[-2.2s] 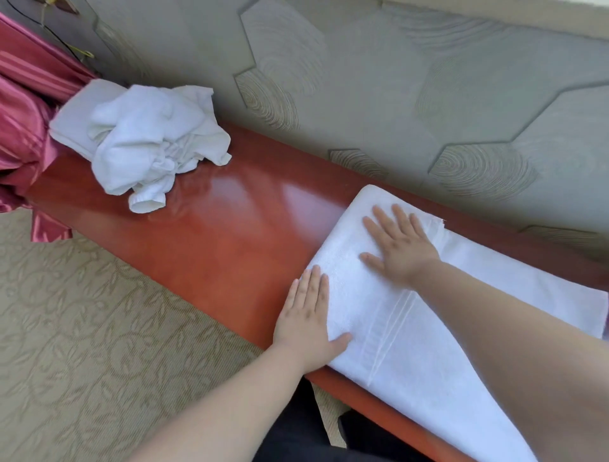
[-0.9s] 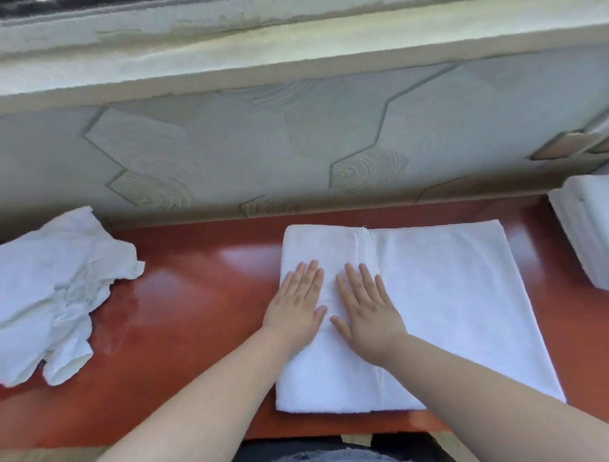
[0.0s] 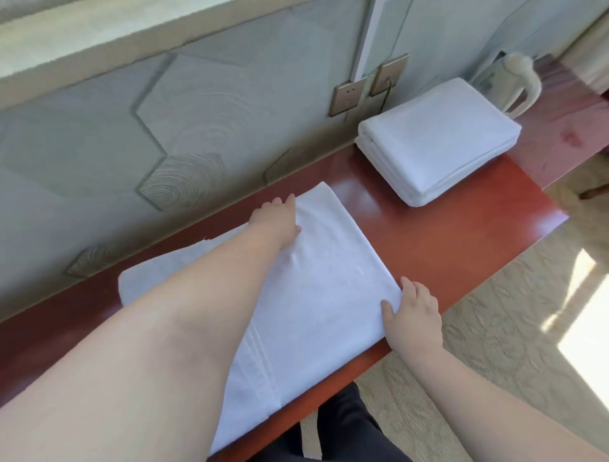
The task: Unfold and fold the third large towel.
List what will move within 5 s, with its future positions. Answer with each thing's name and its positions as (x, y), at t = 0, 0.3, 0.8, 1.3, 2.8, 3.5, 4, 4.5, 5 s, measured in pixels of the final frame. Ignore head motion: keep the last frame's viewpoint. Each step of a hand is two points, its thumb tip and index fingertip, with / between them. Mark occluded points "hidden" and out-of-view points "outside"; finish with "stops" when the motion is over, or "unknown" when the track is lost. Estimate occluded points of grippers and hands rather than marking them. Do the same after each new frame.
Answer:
large white towel: (281, 310) (296, 308) (298, 306) (283, 308) (241, 328) (243, 328) (239, 321) (206, 341) (210, 340)
left hand: (298, 225)/(288, 192) (321, 202)/(305, 201) (337, 208)/(324, 202) (296, 178)/(309, 183) (123, 299)/(121, 285) (200, 242)/(193, 244) (137, 295)/(124, 295) (70, 397)/(60, 399) (105, 375)/(102, 380)
right hand: (386, 302)/(406, 281) (396, 300)/(403, 302) (410, 317)/(410, 319) (414, 313)/(424, 316) (252, 460)/(242, 461) (334, 394)/(323, 379) (240, 413)/(236, 365) (260, 369)/(299, 327) (254, 344)/(262, 343)

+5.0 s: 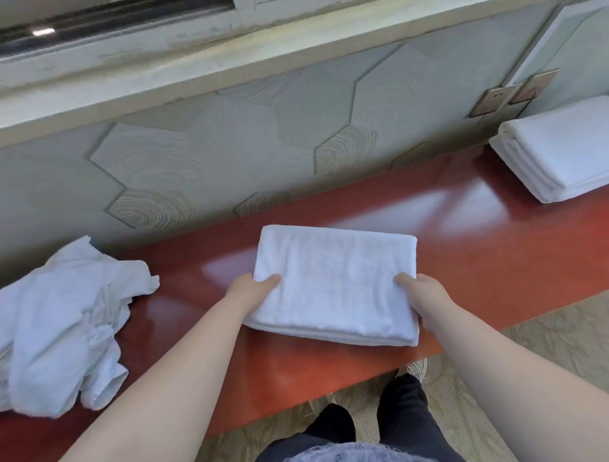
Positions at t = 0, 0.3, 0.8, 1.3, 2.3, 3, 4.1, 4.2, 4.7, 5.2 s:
large white towel: (335, 284) (340, 281) (360, 279) (363, 275) (585, 131) (571, 144) (568, 140) stops
left hand: (278, 276)/(268, 283) (277, 255)/(267, 279) (298, 269)/(295, 281) (309, 261)/(308, 271) (572, 112)/(561, 112) (560, 134)/(541, 137) (585, 131)/(549, 108) (588, 131)/(549, 107) outside/(565, 127) (552, 141)/(514, 124)
right hand: (396, 279)/(397, 285) (406, 274)/(405, 275) (423, 264)/(421, 264) (431, 245)/(434, 252) outside outside outside/(606, 93) outside outside (600, 127)/(584, 110)

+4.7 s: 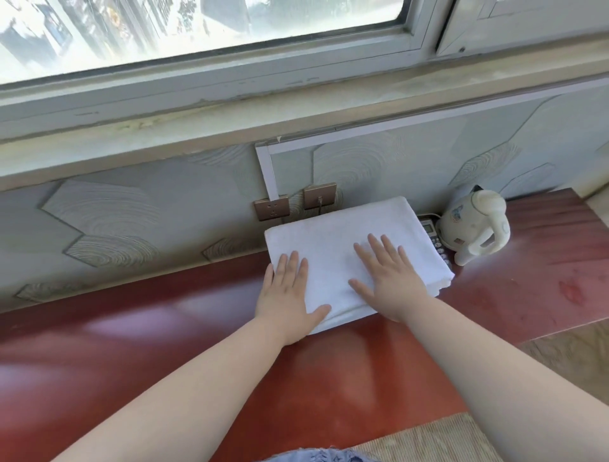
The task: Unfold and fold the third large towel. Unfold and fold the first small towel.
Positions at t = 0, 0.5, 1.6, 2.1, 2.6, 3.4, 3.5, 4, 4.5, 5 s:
small white towel: outside outside outside outside outside outside outside (43, 383) (60, 372) (49, 395)
left hand: (326, 303)/(302, 257) (251, 283)/(233, 253) outside outside outside outside outside outside (26, 425)/(18, 384) outside
right hand: (354, 279)/(359, 245) (303, 272)/(314, 243) outside outside outside outside outside outside/(16, 377) (18, 392)/(17, 407) outside

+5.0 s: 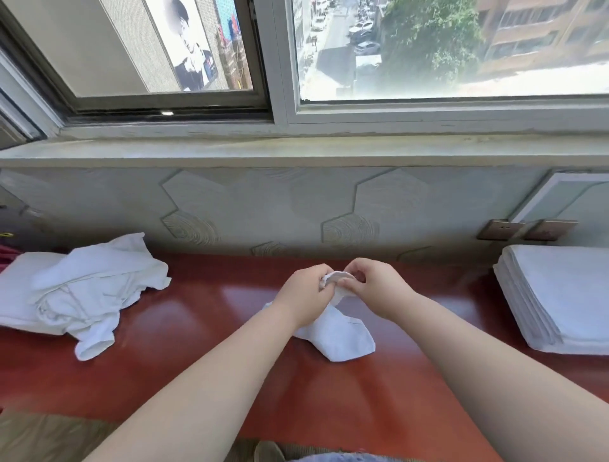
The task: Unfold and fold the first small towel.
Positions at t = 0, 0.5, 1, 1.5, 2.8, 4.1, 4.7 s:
small white towel: (333, 324) (321, 290) (285, 268) (256, 264) (281, 266) (266, 281) (263, 289)
left hand: (331, 284)/(335, 281) (317, 205)/(316, 212) (215, 161)/(201, 182) (147, 186)/(142, 199) (224, 214)/(229, 220) (251, 209)/(275, 216) (257, 224)/(271, 212)
right hand: (338, 279)/(346, 282) (337, 255)/(342, 267) (314, 271)/(334, 273) (328, 276)/(342, 285) (324, 271)/(337, 285) (252, 215)/(259, 222) (245, 213)/(300, 229)

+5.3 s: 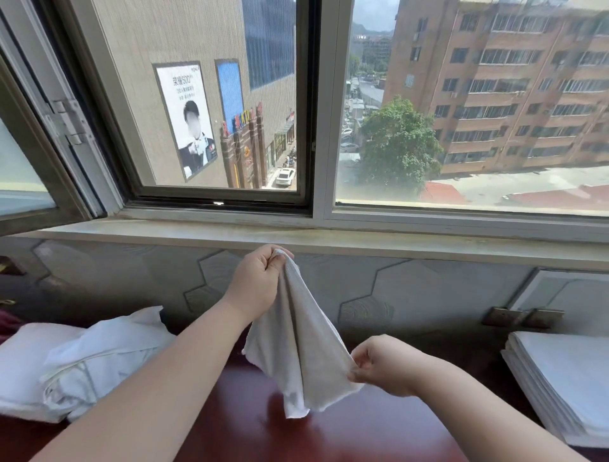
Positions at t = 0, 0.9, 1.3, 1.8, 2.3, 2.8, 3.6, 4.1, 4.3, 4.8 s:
small white towel: (300, 343) (298, 332) (314, 329) (317, 333) (325, 320) (332, 303) (326, 386) (325, 413) stops
left hand: (278, 253)/(292, 261) (243, 266)/(256, 270) (250, 269)/(262, 274) (255, 272)/(265, 276) (255, 280)/(263, 282) (269, 282)/(278, 279) (268, 430)/(264, 439) (283, 451)/(277, 428) (313, 437)/(307, 398) (308, 386)/(301, 357)
right hand: (349, 375)/(362, 383) (384, 342)/(387, 353) (391, 327)/(404, 346) (402, 331)/(396, 332) (403, 296)/(393, 293) (404, 288)/(395, 288) outside/(388, 460) (373, 460)/outside (337, 450)/(342, 415) (322, 400)/(331, 372)

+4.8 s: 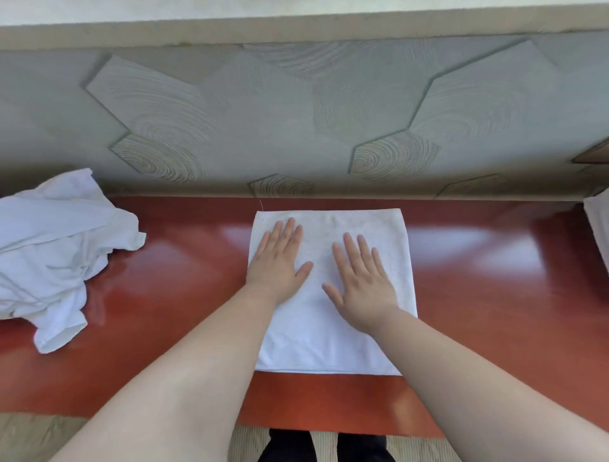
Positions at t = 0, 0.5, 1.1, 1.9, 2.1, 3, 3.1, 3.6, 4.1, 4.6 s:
small white towel: (328, 289) (328, 289) (328, 289) (333, 304) (332, 309) (334, 319) (335, 323) (332, 318) (345, 327) (434, 296)
left hand: (308, 261)/(296, 226) (304, 260)/(296, 226) (274, 229)/(255, 211) (244, 263)/(251, 262) (242, 312)/(249, 310) (249, 359)/(246, 344) (250, 362)/(239, 340) (265, 311)/(248, 318) (268, 323)/(277, 315) (353, 272)/(354, 267)
right hand: (327, 282)/(339, 245) (350, 241)/(360, 212) (390, 213)/(414, 204) (433, 273)/(423, 272) (423, 312)/(419, 326) (427, 380)/(426, 375) (421, 385)/(427, 373) (402, 327)/(408, 330) (418, 336)/(416, 330) (590, 326)/(578, 327)

